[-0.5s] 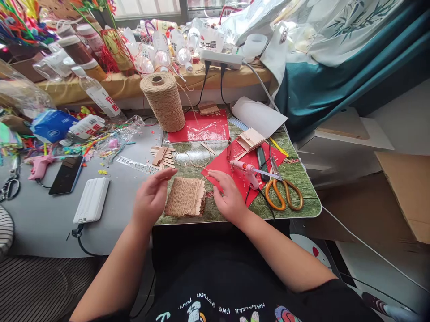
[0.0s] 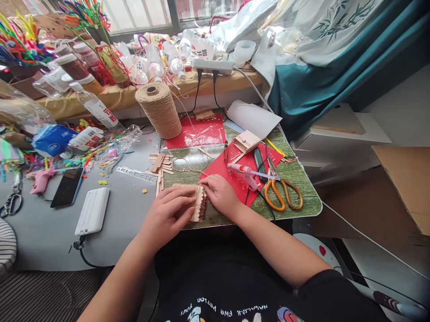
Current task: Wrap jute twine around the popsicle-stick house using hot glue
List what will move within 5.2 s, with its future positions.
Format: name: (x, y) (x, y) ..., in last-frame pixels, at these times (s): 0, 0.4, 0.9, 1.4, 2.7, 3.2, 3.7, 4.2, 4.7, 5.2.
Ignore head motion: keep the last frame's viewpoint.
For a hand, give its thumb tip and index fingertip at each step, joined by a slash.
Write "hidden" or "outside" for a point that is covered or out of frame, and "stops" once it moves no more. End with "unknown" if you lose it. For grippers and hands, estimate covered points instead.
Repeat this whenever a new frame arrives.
popsicle-stick house: (191, 203) (193, 202) (193, 202) (185, 201) (183, 206) (183, 206) (187, 204) (192, 199) (197, 204) (196, 204)
jute twine strand: (196, 170) (195, 170) (195, 170) (199, 169) (222, 190) (222, 195) (221, 196) (217, 191) (210, 180) (210, 180)
left hand: (191, 208)/(198, 202) (189, 207)/(198, 202) (188, 224)/(197, 201) (179, 209)/(182, 178) (170, 202)/(175, 190) (170, 202)/(176, 190) (171, 201)/(176, 190) (177, 203)/(175, 188) (177, 210)/(173, 187) (194, 190)/(200, 181)
right hand: (201, 186)/(197, 186) (201, 184)/(195, 183) (201, 186)/(193, 185) (204, 188)/(191, 186) (216, 218)/(204, 211) (215, 223)/(204, 212) (214, 225)/(205, 206) (213, 222)/(207, 200) (207, 223)/(212, 194) (211, 209)/(206, 189)

